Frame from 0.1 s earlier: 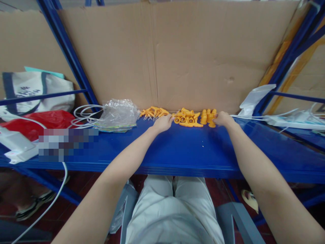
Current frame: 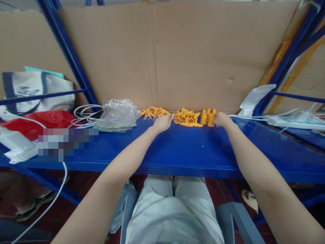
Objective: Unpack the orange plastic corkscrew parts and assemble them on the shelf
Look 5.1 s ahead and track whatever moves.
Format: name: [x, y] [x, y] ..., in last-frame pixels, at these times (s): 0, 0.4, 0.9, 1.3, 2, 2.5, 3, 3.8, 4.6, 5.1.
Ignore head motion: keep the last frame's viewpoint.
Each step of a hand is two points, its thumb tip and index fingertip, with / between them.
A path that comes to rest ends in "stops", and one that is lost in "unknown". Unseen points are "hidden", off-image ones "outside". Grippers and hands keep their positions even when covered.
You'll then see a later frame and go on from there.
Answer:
orange T-handle corkscrew: [171, 117] [170, 115] [168, 110] [164, 105] [162, 107] [162, 109] stops
orange T-handle corkscrew: hidden hidden hidden hidden hidden hidden [175, 117] [172, 118] [181, 124] [179, 118]
left hand: [172, 117]/[171, 120] [170, 116]/[171, 117] [166, 114]/[170, 114] [165, 112]/[168, 108] unknown
right hand: [214, 121]/[212, 118] [214, 119]/[212, 114] [205, 114]/[202, 113] [192, 129]/[188, 121] [192, 129]/[189, 120] [191, 129]/[189, 120] [192, 129]/[190, 120] [190, 129]/[188, 121] [185, 124]/[182, 126] [184, 119]/[182, 117]

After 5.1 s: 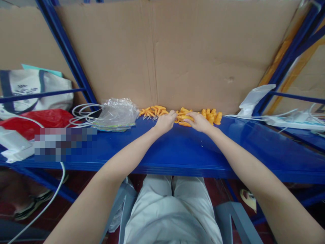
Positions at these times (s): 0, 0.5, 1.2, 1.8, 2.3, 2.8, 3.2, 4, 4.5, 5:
orange T-handle corkscrew: [178, 118] [179, 117] [175, 119] [164, 113] [164, 110] [163, 110] [165, 111] [172, 114] [173, 114] [182, 111]
orange bell-shaped corkscrew cap: hidden [187, 117] [192, 112] [204, 108] [219, 120] stops
left hand: [173, 118]/[176, 118] [177, 120]/[178, 119] [181, 115]/[180, 120] [164, 109]/[164, 111] [167, 109]/[162, 111] [166, 109]/[163, 111] [167, 111]/[165, 113] [174, 112]/[170, 117] [173, 111]/[171, 116] [178, 120]/[177, 125]
right hand: [183, 119]/[181, 117] [189, 115]/[182, 113] [194, 112]/[188, 111] [205, 109]/[202, 105] [219, 119]/[221, 117] [217, 120]/[214, 118] [221, 112]/[219, 109] [176, 130]/[168, 123] [176, 130]/[170, 123] [182, 122]/[176, 118]

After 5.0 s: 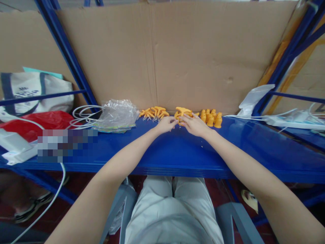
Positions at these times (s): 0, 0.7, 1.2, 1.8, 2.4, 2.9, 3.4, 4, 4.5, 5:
orange T-handle corkscrew: [182, 112] [181, 113] [174, 112] [162, 106] [169, 111] [171, 111] [163, 111] stops
left hand: [178, 120]/[177, 125] [182, 123]/[182, 124] [176, 117]/[176, 119] [167, 114]/[166, 114] [168, 113]/[167, 113] [168, 119]/[171, 119] [168, 121]/[168, 118] [179, 120]/[181, 118] [179, 111]/[177, 110] [180, 114]/[179, 113]
right hand: [182, 122]/[176, 118] [183, 125]/[175, 116] [186, 128]/[182, 118] [185, 130]/[181, 125] [185, 130]/[182, 125] [185, 130]/[181, 125] [185, 130]/[180, 125] [185, 130]/[180, 125] [186, 130]/[180, 125] [190, 119]/[188, 116]

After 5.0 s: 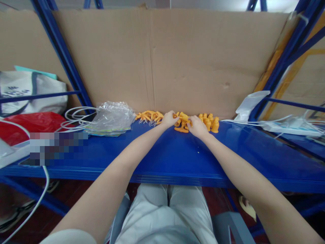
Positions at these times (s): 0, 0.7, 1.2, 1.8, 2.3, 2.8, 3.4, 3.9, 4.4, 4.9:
orange T-handle corkscrew: hidden hidden hidden [180, 117] [179, 110] [174, 116] [172, 122] stops
orange bell-shaped corkscrew cap: hidden hidden hidden hidden [187, 114] [184, 116] [178, 123] stops
right hand: [188, 123]/[185, 120] [185, 126]/[184, 115] [186, 125]/[184, 116] [184, 122]/[183, 118] [188, 117]/[185, 113] [184, 117]/[181, 114] [173, 122]/[173, 120] [174, 125]/[173, 123] stops

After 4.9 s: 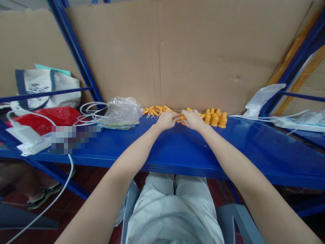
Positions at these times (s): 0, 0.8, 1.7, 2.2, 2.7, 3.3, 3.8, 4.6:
orange T-handle corkscrew: [178, 118] [177, 119] [173, 117] [173, 118] [172, 116] [175, 116] [181, 119] [191, 110]
orange bell-shaped corkscrew cap: [183, 118] [184, 119] [209, 122] hidden hidden [211, 121] stops
left hand: [177, 118]/[178, 119] [177, 120]/[177, 121] [175, 117]/[174, 118] [176, 118]/[175, 118] [172, 117]/[173, 117] [174, 117]/[176, 117] [179, 119]/[182, 119] [182, 122]/[187, 118]
right hand: [182, 120]/[180, 116] [181, 122]/[180, 120] [205, 120]/[207, 117] unknown

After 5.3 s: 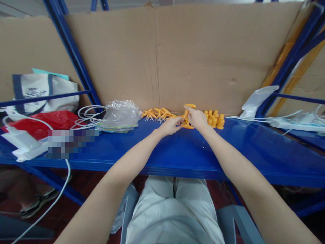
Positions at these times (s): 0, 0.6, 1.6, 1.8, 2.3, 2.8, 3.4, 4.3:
orange T-handle corkscrew: [189, 108] [185, 110] [168, 113] [168, 114] [170, 104] [174, 113] [174, 111] [174, 111]
left hand: [180, 127]/[182, 124] [183, 125]/[180, 123] [171, 116]/[170, 116] [170, 112]/[169, 113] [168, 107]/[168, 107] [168, 118]/[168, 115] [181, 120]/[182, 118] [181, 115]/[180, 114]
right hand: [189, 113]/[184, 107] [183, 120]/[177, 113] [184, 128]/[182, 127] [184, 129]/[182, 127] [184, 129]/[182, 127] [184, 129]/[182, 126] [184, 129]/[181, 124] [182, 128]/[180, 121]

